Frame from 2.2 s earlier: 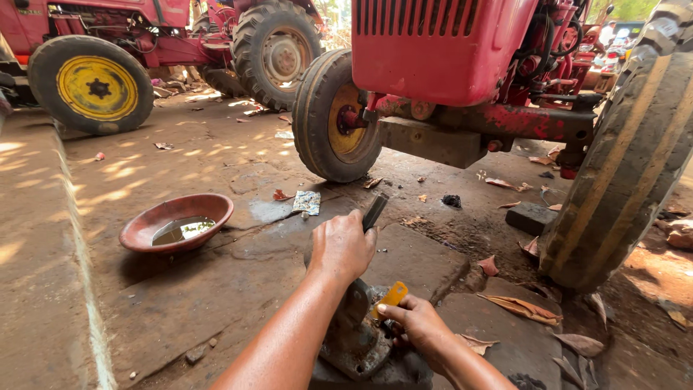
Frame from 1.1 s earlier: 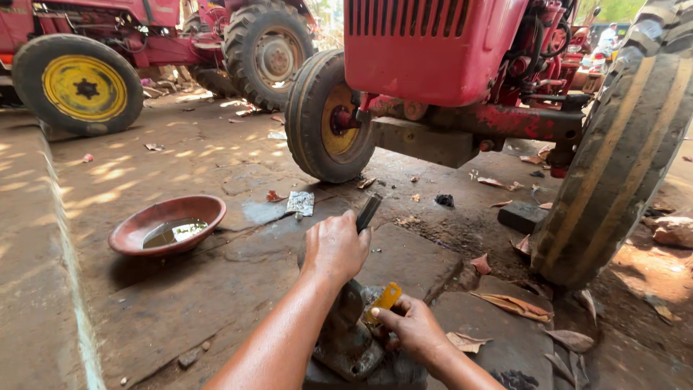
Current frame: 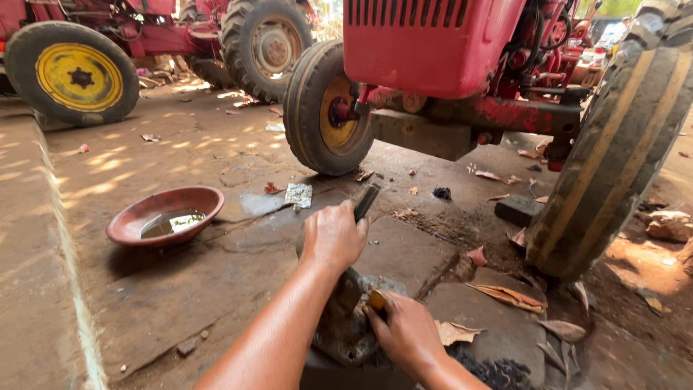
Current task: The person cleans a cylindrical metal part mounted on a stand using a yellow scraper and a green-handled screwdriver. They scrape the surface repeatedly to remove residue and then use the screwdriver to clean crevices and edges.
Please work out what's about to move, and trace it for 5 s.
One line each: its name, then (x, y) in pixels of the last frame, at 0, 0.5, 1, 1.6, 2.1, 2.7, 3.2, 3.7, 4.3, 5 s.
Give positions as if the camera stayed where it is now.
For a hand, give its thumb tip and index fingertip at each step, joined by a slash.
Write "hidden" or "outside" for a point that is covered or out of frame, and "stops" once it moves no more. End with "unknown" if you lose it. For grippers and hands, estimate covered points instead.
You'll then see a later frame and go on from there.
yellow scraper: (376, 301) (377, 302) (372, 300) (370, 293) (369, 290) (378, 300) (383, 301) (379, 301) (380, 311) (380, 321)
right hand: (369, 318)/(369, 303) (370, 313)/(378, 308) (366, 314)/(370, 306) (372, 307)/(368, 295) (367, 304)/(364, 293) (366, 310)/(371, 309) (370, 309)/(364, 310) (365, 310)/(363, 306) (373, 306)/(368, 312) (388, 322)/(375, 318)

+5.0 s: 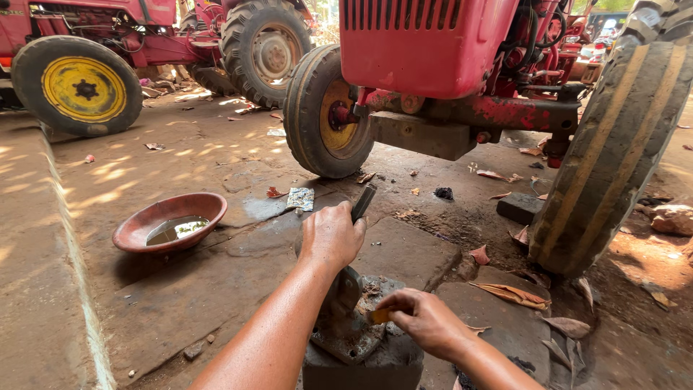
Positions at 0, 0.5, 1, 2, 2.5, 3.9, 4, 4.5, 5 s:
yellow scraper: (380, 315) (380, 319) (376, 322) (372, 326) (372, 317) (376, 316) (364, 335) (376, 327) (372, 321)
right hand: (387, 315)/(375, 312) (374, 321)/(374, 318) (373, 323)/(372, 318) (373, 323)/(372, 314) (376, 319)/(374, 310) (368, 318)/(367, 312) (368, 323)/(366, 316) (379, 321)/(379, 316) (371, 317)/(370, 316)

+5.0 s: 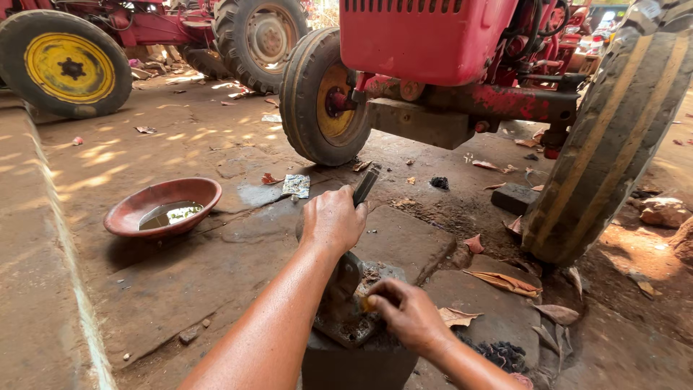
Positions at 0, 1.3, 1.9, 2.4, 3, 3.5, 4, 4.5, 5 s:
yellow scraper: (370, 304) (374, 309) (366, 317) (380, 315) (389, 313) (381, 260) (375, 309) (373, 342) hidden
cylindrical metal part with flange and shaft: (343, 275) (348, 275) (346, 275) (346, 284) (348, 284) (337, 283) (344, 284) (351, 286) (325, 276)
left hand: (367, 203)/(350, 203) (369, 203)/(352, 203) (368, 203)/(352, 203) (371, 202)/(355, 195) (377, 208)/(355, 204) (371, 217)/(350, 217) (379, 215)/(359, 213) (397, 215)/(378, 212) (341, 217)/(325, 220)
right hand: (370, 300)/(368, 300) (374, 306)/(377, 301) (369, 310)/(367, 304) (383, 304)/(382, 294) (395, 310)/(398, 306) (398, 270)/(394, 257) (385, 308)/(378, 304) (385, 335)/(387, 318) (366, 291)/(370, 286)

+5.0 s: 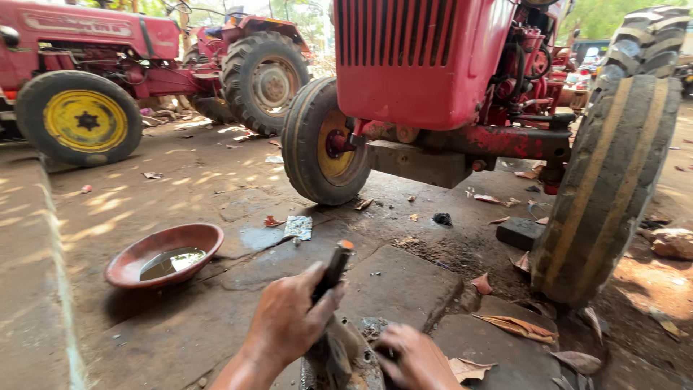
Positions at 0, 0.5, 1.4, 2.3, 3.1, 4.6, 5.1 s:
yellow scraper: hidden hidden (426, 332) hidden (357, 364) hidden hidden
green-handled screwdriver: hidden hidden hidden hidden (309, 384) (445, 377) (444, 335)
cylindrical metal part with flange and shaft: (329, 341) (327, 334) (354, 338) (360, 360) (313, 147) (356, 337) (364, 313)
left hand: (343, 283)/(327, 285) (333, 268)/(322, 274) (402, 280)/(382, 275) (384, 294)/(359, 275) outside/(295, 388) (369, 270)/(321, 261) (363, 256)/(354, 256)
right hand: (374, 353)/(379, 346) (395, 317)/(397, 314) (432, 341)/(435, 346) (417, 363)/(422, 354) (433, 303)/(427, 284) (421, 377)/(407, 358) (423, 327)/(429, 327)

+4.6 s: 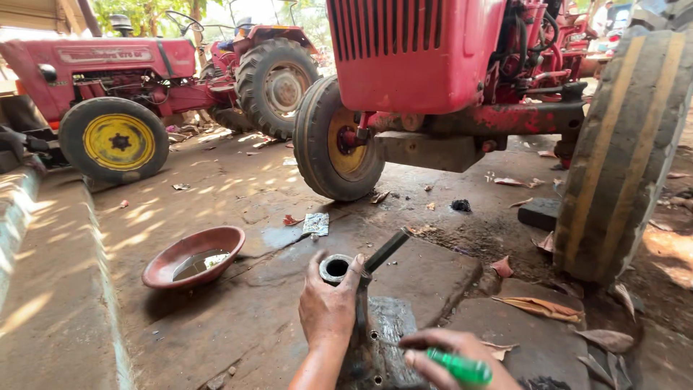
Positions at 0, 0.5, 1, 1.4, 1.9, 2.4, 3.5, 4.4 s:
green-handled screwdriver: (435, 356) (439, 319) (435, 340) outside outside (412, 386) (421, 384) (428, 368)
cylindrical metal part with flange and shaft: (356, 324) (364, 302) (352, 320) (355, 322) (357, 321) (357, 322) (359, 322) (367, 323)
left hand: (359, 260)/(317, 255) (356, 248)/(349, 248) (365, 246)/(352, 249) (387, 249)/(372, 260) stops
right hand: (410, 356)/(401, 341) (418, 312)/(426, 312) (432, 326)/(422, 328) (412, 389)/(399, 372) outside/(382, 384) outside/(386, 375) outside/(387, 380) (414, 367)/(399, 358)

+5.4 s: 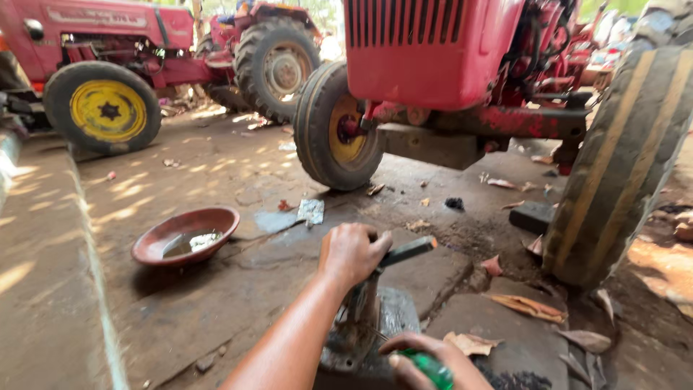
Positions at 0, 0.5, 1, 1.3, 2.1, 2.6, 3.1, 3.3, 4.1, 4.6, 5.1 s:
green-handled screwdriver: (413, 360) (441, 310) (413, 328) (419, 314) (417, 354) (422, 337) (417, 326) (402, 299) (425, 319) (436, 311) (409, 320)
cylindrical metal part with flange and shaft: (358, 303) (363, 310) (361, 315) (362, 306) (360, 313) (362, 313) (361, 311) (363, 317) (362, 309) (353, 316) (356, 309)
right hand: (396, 359)/(389, 358) (451, 292)/(438, 303) (395, 317)/(391, 322) (409, 311)/(403, 308) (397, 338)/(389, 331) (407, 334)/(402, 331) (401, 325)/(398, 335) (391, 280)/(385, 297) (405, 312)/(399, 322) (441, 289)/(425, 302) (406, 309)/(396, 315)

